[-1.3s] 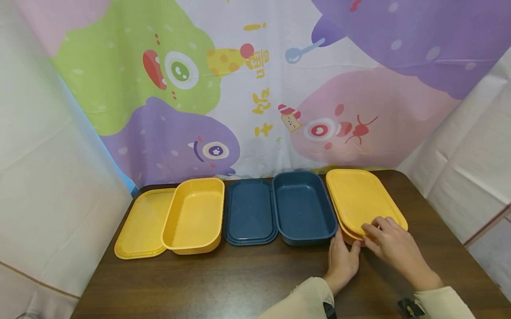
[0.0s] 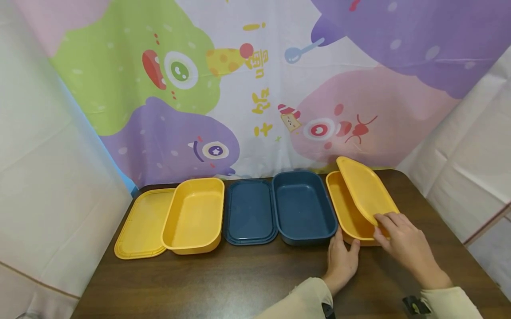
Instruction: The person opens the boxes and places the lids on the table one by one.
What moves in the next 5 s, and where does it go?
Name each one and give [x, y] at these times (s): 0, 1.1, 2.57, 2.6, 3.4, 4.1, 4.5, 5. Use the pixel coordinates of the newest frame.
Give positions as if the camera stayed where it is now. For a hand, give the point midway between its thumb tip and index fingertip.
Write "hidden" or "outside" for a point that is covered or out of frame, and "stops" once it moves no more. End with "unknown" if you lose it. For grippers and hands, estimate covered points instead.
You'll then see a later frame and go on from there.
yellow plastic lid: [368, 192] [373, 187] [404, 184] [405, 184] [412, 188] [413, 192] [412, 195] [410, 197]
right hand: [368, 218] [381, 213] [422, 204] [424, 204] [433, 207] [432, 211] [429, 215] [428, 219]

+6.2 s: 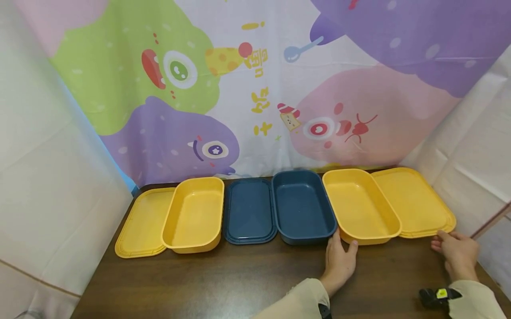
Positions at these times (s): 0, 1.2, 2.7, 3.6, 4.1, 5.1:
right hand: [427, 228] [422, 236] [397, 222] [392, 214] [389, 211] [361, 202]

